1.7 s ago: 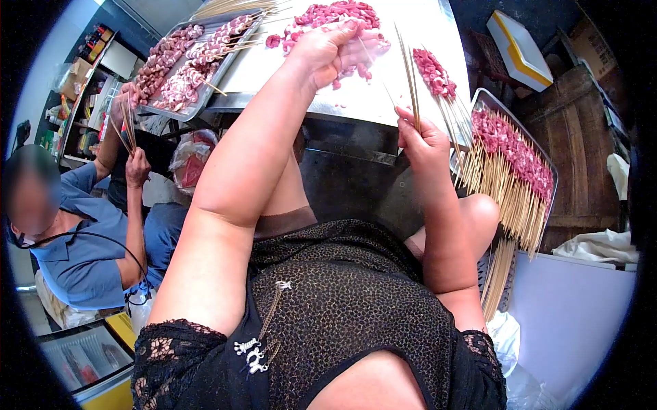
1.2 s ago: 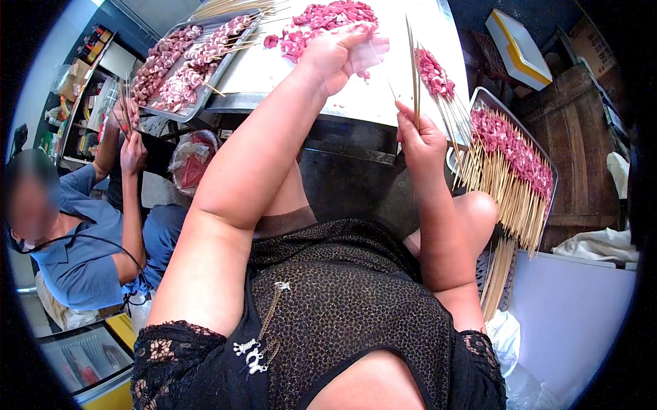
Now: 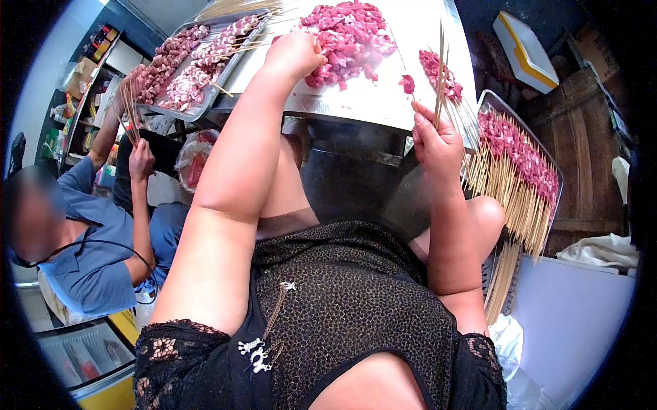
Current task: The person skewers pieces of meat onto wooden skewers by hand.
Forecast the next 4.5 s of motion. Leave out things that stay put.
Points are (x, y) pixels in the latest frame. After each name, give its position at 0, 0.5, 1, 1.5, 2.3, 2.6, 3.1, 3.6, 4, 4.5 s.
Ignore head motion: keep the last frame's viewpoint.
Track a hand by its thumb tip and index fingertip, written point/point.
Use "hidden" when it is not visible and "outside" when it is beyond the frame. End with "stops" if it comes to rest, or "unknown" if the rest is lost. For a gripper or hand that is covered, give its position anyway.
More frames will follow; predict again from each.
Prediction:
bunch of wooden skewers: (440, 84) (435, 85) (430, 86) (422, 87) (427, 89) (419, 90) (419, 89) (417, 90) (419, 87) (443, 81)
single wooden skewer: (406, 74) (401, 77) (394, 79) (388, 82) (393, 82) (386, 83) (385, 82) (384, 83) (384, 81) (408, 70)
red meat piece: (408, 84) (404, 86) (398, 88) (392, 90) (396, 91) (390, 92) (389, 93) (388, 93) (389, 89) (411, 78)
pale fatty meat piece: hidden hidden hidden hidden (345, 23) (355, 25) (356, 27) (362, 31) (367, 34) (403, 60)
left hand: (322, 62)/(316, 60) (322, 53)/(316, 48) (327, 24)/(326, 23) (352, 25)/(347, 41) (349, 23)/(351, 31) (351, 24)/(363, 27) (348, 21)/(357, 20) (362, 29)/(374, 30) (364, 30)/(379, 34) (395, 49)/(403, 54)
right hand: (418, 117)/(413, 104) (415, 118)/(409, 106) (410, 120)/(404, 107) (405, 122)/(399, 110) (412, 124)/(404, 112) (405, 123)/(400, 110) (404, 124)/(398, 111) (404, 124)/(399, 112) (403, 120)/(398, 108) (421, 110)/(414, 98)

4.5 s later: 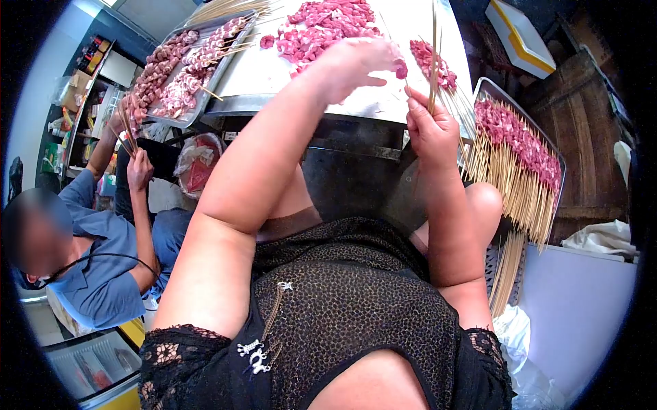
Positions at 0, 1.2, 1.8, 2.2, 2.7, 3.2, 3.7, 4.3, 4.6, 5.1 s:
bunch of wooden skewers: (434, 70) (427, 78) (438, 78) (433, 77) (432, 77) (432, 78) (421, 78) (412, 78) (417, 77) (422, 75)
single wooden skewer: (397, 61) (392, 71) (403, 70) (397, 70) (396, 69) (397, 70) (385, 74) (376, 75) (380, 73) (386, 71)
red meat piece: (400, 69) (395, 80) (406, 80) (400, 80) (399, 79) (400, 79) (390, 84) (381, 85) (384, 81) (391, 81)
pale fatty meat piece: (391, 51) (389, 64) (400, 63) (394, 63) (393, 62) (394, 62) (381, 67) (372, 70) (376, 67) (384, 66)
red meat piece: hidden hidden hidden hidden hidden hidden (340, 17) (345, 20) (356, 21) (360, 26)
left hand: (381, 41)/(391, 45) (326, 27)/(329, 29) (340, 24)/(344, 23) (340, 27)/(339, 26) (339, 38)/(352, 28) (330, 36)/(334, 25) (330, 10)/(348, 21) (345, 17)/(357, 19) (354, 20)/(369, 25) (370, 26)/(380, 33)
right hand: (413, 102)/(405, 89) (410, 111)/(404, 99) (419, 111)/(412, 100) (414, 111)/(406, 101) (413, 111)/(406, 99) (414, 110)/(407, 99) (407, 115)/(400, 103) (399, 114)/(391, 103) (400, 113)/(394, 100) (407, 111)/(402, 100)

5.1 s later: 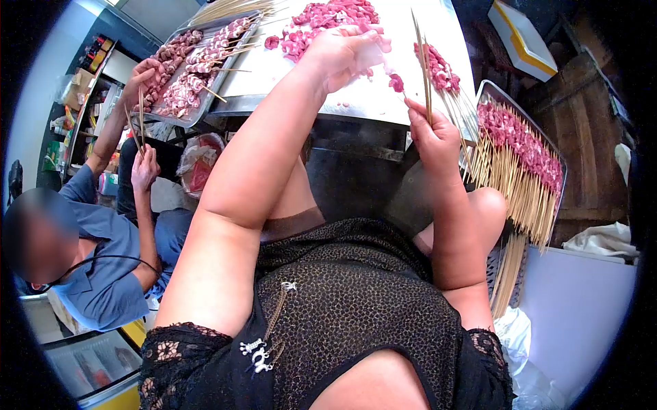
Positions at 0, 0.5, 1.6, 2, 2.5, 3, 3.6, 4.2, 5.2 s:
bunch of wooden skewers: (426, 78) (424, 79) (423, 80) (422, 76) (410, 83) (443, 84) (446, 89) (430, 87) (444, 86)
single wooden skewer: (391, 73) (390, 75) (389, 77) (390, 72) (386, 86) (406, 65) (409, 70) (394, 73) (408, 69)
red meat piece: (396, 83) (395, 85) (394, 87) (393, 81) (401, 78) (409, 75) (412, 79) (398, 81) (411, 78)
pale fatty meat piece: (389, 69) (388, 72) (386, 73) (391, 69) (397, 65) (404, 61) (406, 63) (391, 66) (404, 62)
red meat piece: (365, 29) (361, 23) (369, 31) (385, 53) (377, 35) (396, 38) (401, 41) (382, 46) (397, 40)
left hand: (376, 28)/(385, 35) (362, 24)/(373, 25) (366, 27)/(381, 33) (391, 47)/(399, 51) (382, 30)/(391, 43) (343, 1)/(363, 15) (363, 70)/(362, 67) (323, 16)/(339, 26) (349, 42)/(347, 38)
right hand: (411, 113)/(407, 102) (413, 114)/(407, 104) (412, 116)/(405, 106) (407, 111)/(399, 100) (398, 120)/(392, 107) (422, 118)/(417, 105) (422, 120)/(420, 108) (412, 122)/(410, 110) (424, 122)/(420, 110)

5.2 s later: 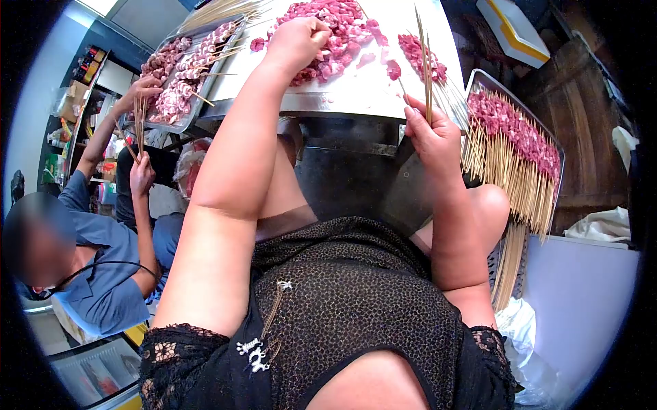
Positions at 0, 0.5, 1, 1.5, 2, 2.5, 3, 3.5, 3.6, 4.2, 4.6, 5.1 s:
bunch of wooden skewers: (427, 75) (432, 77) (428, 74) (426, 76) (413, 81) (404, 82) (405, 80) (406, 79) (405, 79) (409, 76) (394, 72) (404, 76)
single wooden skewer: (389, 60) (393, 59) (389, 59) (387, 59) (370, 71) (363, 76) (365, 74) (367, 71) (365, 71) (370, 66) (374, 86) (433, 84)
red meat piece: (393, 70) (398, 69) (394, 68) (393, 67) (376, 79) (370, 84) (372, 83) (373, 80) (372, 80) (375, 75) hidden hidden
pale fatty meat piece: (385, 54) (390, 53) (386, 53) (383, 53) (366, 66) (359, 72) (359, 70) (362, 67) (361, 66) hidden hidden hidden
red meat piece: (377, 33) (381, 31) (377, 31) (375, 31) (352, 49) (346, 56) hidden hidden hidden hidden hidden hidden
red meat piece: hidden hidden hidden hidden (312, 28) (319, 26) (320, 17) (328, 11) (330, 12) (350, 29) (347, 21) hidden
left hand: (330, 39)/(328, 35) (324, 31)/(321, 30) (323, 32)/(327, 19) (318, 85)/(314, 81) (305, 30)/(316, 32) (314, 26)/(327, 27) (311, 16)/(332, 17) (321, 14)/(336, 10) (322, 15)/(337, 11) (351, 27)/(371, 37) (342, 15)/(368, 28) (342, 31)/(335, 35)
right hand: (409, 112)/(405, 101) (413, 111)/(410, 99) (409, 109)/(406, 98) (408, 108)/(404, 98) (401, 113)/(395, 102) (395, 119)/(389, 109) (396, 119)/(390, 108) (394, 117)/(389, 107) (393, 116)/(387, 107) (395, 113)/(388, 102) (384, 113)/(380, 99) (460, 93)/(460, 87)

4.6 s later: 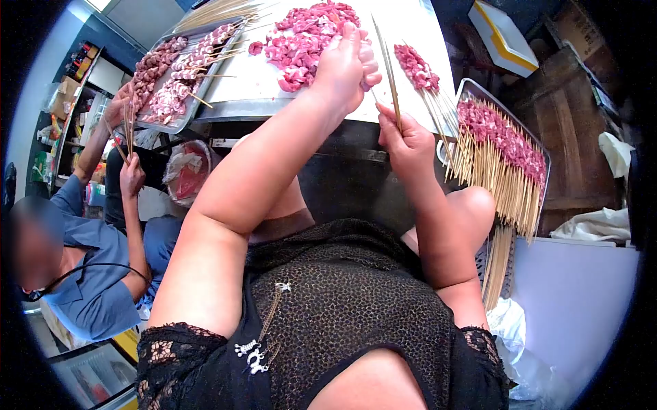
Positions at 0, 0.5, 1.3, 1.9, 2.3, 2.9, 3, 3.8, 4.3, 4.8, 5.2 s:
bunch of wooden skewers: (392, 82) (401, 86) (415, 92) (411, 90) (411, 90) (411, 86) (412, 85) (411, 88) (408, 83) stops
single wooden skewer: (373, 94) (428, 94) hidden hidden hidden hidden hidden hidden hidden hidden hidden
single wooden skewer: hidden hidden (390, 88) (382, 84) (381, 83) (380, 80) (379, 78) (380, 80) (373, 77) stops
red meat piece: hidden hidden (345, 32) (350, 29) (353, 32) (357, 38) (355, 36) (359, 32) (355, 32) (354, 29) (356, 36)
left hand: (347, 24)/(370, 38) (343, 40)/(335, 43) (340, 28)/(350, 30) (346, 25)/(352, 26) (348, 25)/(355, 26) (355, 34)/(368, 37) (355, 34)/(367, 36) (357, 31)/(370, 34) (356, 32)/(369, 36) (348, 27)/(365, 30) (349, 32)/(369, 33)
right hand: (382, 120)/(379, 107) (453, 103)/(453, 97) (403, 118)/(398, 110) (398, 117)/(395, 107) (401, 118)/(397, 108) (396, 114)/(394, 103) (396, 115)/(393, 104) (397, 117)/(393, 106) (389, 115)/(382, 107) (387, 112)/(382, 101) (383, 114)/(376, 105)

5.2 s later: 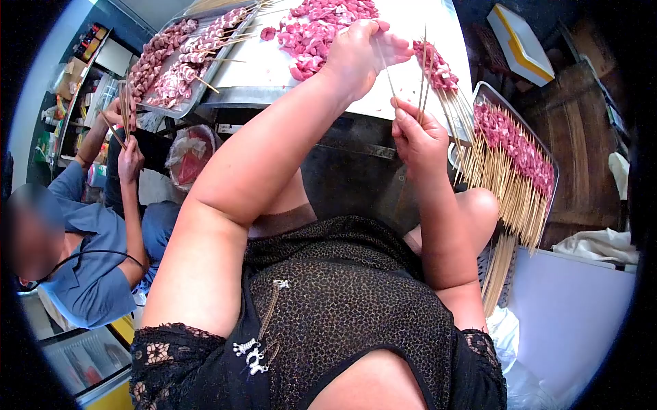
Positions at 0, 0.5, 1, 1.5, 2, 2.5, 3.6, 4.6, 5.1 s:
bunch of wooden skewers: (424, 82) (435, 76) (445, 83) (426, 88) (423, 84) (424, 84) (416, 81) (428, 80) (423, 82)
single wooden skewer: (388, 74) (400, 64) (409, 70) (390, 77) (387, 77) (388, 77) (385, 79) (395, 68) (387, 74)
red meat piece: (378, 28) (403, 72) (412, 81) (394, 88) (392, 88) (393, 89) (393, 90) (399, 79) (394, 87)
pale fatty meat piece: hidden hidden hidden hidden (364, 37) (353, 22) (364, 25) (380, 32) (364, 21)
left hand: (371, 23)/(391, 26) (408, 57)/(419, 72) (348, 54)/(339, 52) (341, 39)/(346, 46) (364, 47)/(369, 46) (345, 19)/(357, 24) (359, 22)/(372, 30) (380, 27)/(400, 39) (366, 19)/(375, 22)
right hand: (400, 112)/(393, 102) (410, 104)/(403, 93) (419, 110)/(413, 101) (406, 116)/(398, 107) (405, 116)/(397, 106) (407, 116)/(400, 105) (408, 114)/(404, 104) (404, 109)/(399, 99) (403, 115)/(398, 105)

